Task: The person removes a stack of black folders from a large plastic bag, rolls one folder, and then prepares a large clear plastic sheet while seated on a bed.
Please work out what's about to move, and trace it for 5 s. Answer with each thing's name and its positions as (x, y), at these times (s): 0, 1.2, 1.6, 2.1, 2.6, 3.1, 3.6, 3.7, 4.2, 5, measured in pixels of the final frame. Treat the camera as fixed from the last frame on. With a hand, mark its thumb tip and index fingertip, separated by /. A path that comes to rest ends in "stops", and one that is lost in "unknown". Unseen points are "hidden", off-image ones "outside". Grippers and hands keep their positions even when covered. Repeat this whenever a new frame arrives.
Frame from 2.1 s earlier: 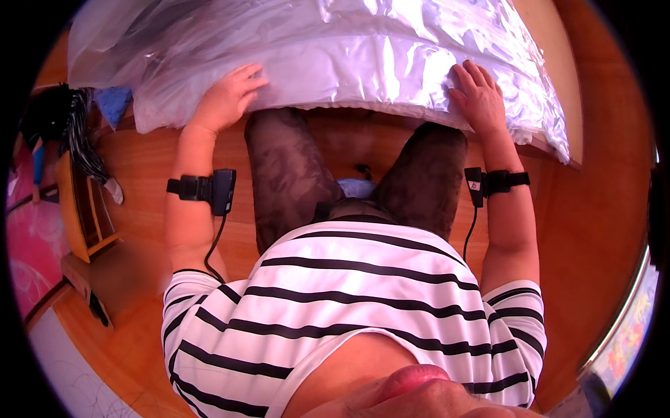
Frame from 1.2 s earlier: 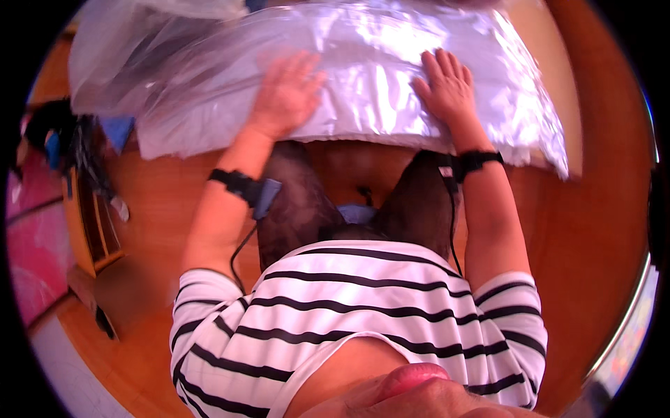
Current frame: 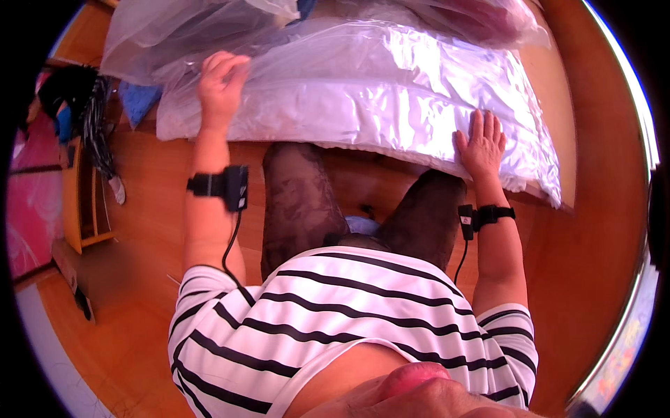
large clear plastic sheet: (366, 89) (365, 189) (366, 187) (363, 186) (375, 179) (331, 234) stops
large clear plastic sheet: hidden hidden hidden hidden hidden (535, 154) (533, 144) (541, 153) (542, 136) (372, 136)
left hand: (247, 67)/(246, 62) (220, 185)/(231, 174) (339, 198)/(345, 168) (317, 175)/(306, 140) (299, 155)/(275, 132) (283, 156)/(274, 135) (282, 159)/(274, 140) (282, 161)/(274, 142) (336, 129)/(346, 110) (302, 160)/(298, 136)
right hand: (460, 133)/(480, 111) (427, 251)/(425, 243) (420, 204)/(423, 174) (438, 197)/(453, 170) (457, 198)/(470, 180) (541, 173)/(539, 182) (553, 178)/(551, 181) (563, 178)/(562, 180) (486, 142)/(489, 132) (422, 157)/(412, 131)

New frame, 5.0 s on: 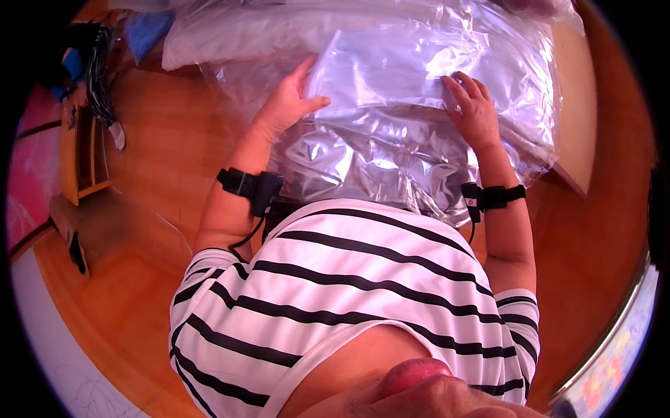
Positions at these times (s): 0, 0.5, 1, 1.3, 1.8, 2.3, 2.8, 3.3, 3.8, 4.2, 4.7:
large clear plastic sheet: (403, 73) (386, 85) (393, 53) (306, 62) (299, 80) (343, 76) (371, 86) (367, 106) (386, 115) (392, 117) (393, 90)
left hand: (324, 88)/(321, 64) (299, 67)/(292, 45) (317, 12)/outside (185, 58)/(194, 52) (192, 78)/(198, 69) (232, 68)/(233, 59) (257, 100)/(259, 90) (222, 117)/(209, 114) (329, 103)/(316, 67) (329, 105)/(331, 86) (334, 40)/(336, 25)
right hand: (452, 106)/(445, 76) (486, 64)/(484, 67) outside (453, 53)/(455, 19) (492, 95)/(485, 83) (486, 122)/(496, 66) (511, 70)/(515, 80) (512, 79)/(512, 78) (543, 71)/(539, 67) (551, 83)/(545, 74) (548, 178)/(546, 165)

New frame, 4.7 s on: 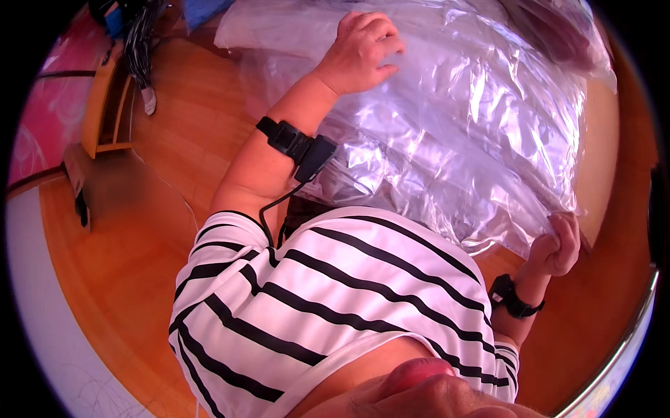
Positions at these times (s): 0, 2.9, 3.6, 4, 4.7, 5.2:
large clear plastic sheet: (440, 120) hidden (485, 90) (474, 92) (448, 79) (451, 56)

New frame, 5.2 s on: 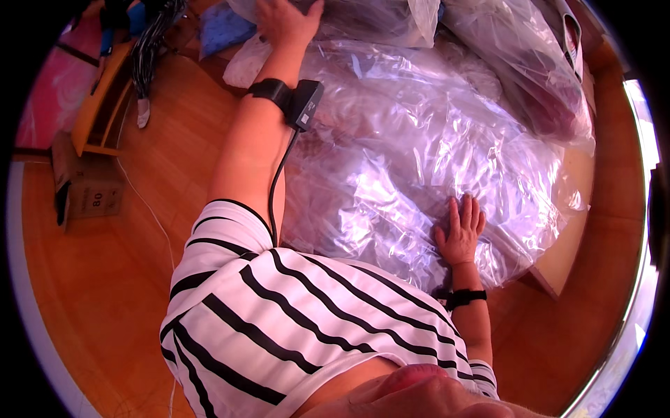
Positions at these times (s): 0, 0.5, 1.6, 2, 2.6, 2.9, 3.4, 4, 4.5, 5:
large clear plastic sheet: (424, 167) (415, 165) (418, 165) (408, 157) (410, 157) (412, 159) (412, 156) (406, 140) (402, 150) (409, 159)
left hand: (313, 5)/outside (295, 56)/(264, 60) (294, 43)/(296, 46) (276, 47)/(282, 43) (299, 78)/(305, 61) (306, 66)/(304, 41) (295, 35)/(300, 33) (252, 5)/(260, 5) (250, 33)/(238, 17) (319, 95)/(328, 78)
right hand: (440, 228)/(453, 200) (440, 230)/(453, 201) (441, 227)/(457, 203) (440, 229)/(455, 205) (443, 230)/(458, 206) (443, 230)/(457, 206) (450, 228)/(465, 203) (464, 192)/(478, 175) stops

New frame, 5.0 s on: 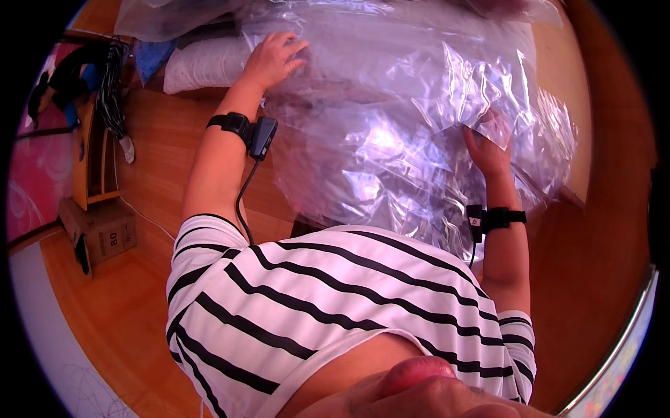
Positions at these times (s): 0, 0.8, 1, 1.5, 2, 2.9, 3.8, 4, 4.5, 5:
large clear plastic sheet: (403, 104) (418, 97) (419, 97) (421, 113) (419, 147) (427, 143) (429, 141) (426, 141) (419, 140) (420, 142)
left hand: (298, 61)/(303, 43) outside outside (313, 60)/(316, 24) (358, 131)/(361, 113) (405, 103)/(417, 75) (420, 37)/(421, 30) (391, 57)/(403, 52) (365, 60)/(369, 44) (398, 81)/(398, 55)
right hand: (467, 127)/(478, 107) (539, 106)/(543, 116) (542, 112)/(554, 114) (539, 148)/(552, 148) (513, 217)/(514, 219) (503, 230)/(519, 226) (482, 253)/(484, 256) (478, 255)/(483, 258) (480, 256)/(484, 255) (489, 256)/(496, 248)

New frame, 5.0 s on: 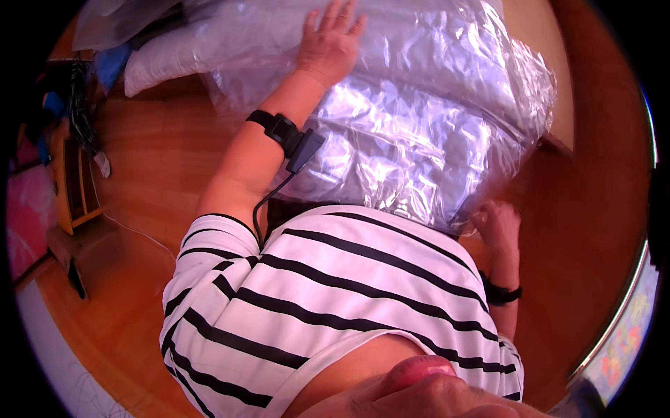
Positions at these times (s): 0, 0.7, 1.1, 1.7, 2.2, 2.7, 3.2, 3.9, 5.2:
large clear plastic sheet: (387, 131) (387, 131) (387, 131) (387, 131) (387, 131) (387, 131) (387, 131) (397, 124) (347, 34)
large clear plastic sheet: (387, 99) (366, 102) (368, 80) (363, 91) (374, 110) (387, 109) (389, 106) (392, 101) (342, 15)
left hand: (357, 40)/(353, 15) (262, 116)/(239, 104) (253, 152)/(267, 146) (246, 172)/(258, 161) (248, 172)/(253, 159) (354, 132)/(371, 118) (355, 75)/(366, 44) (352, 78)/(368, 45) (256, 33)/(277, 45)
right hand: (478, 212)/(485, 203) (438, 110)/(451, 78) (423, 98)/(427, 62) (394, 64)/(408, 34) (470, 167)/(485, 142) (433, 227)/(441, 198) (431, 207)/(428, 187) (456, 192)/(454, 183) (490, 31)/(492, 37)

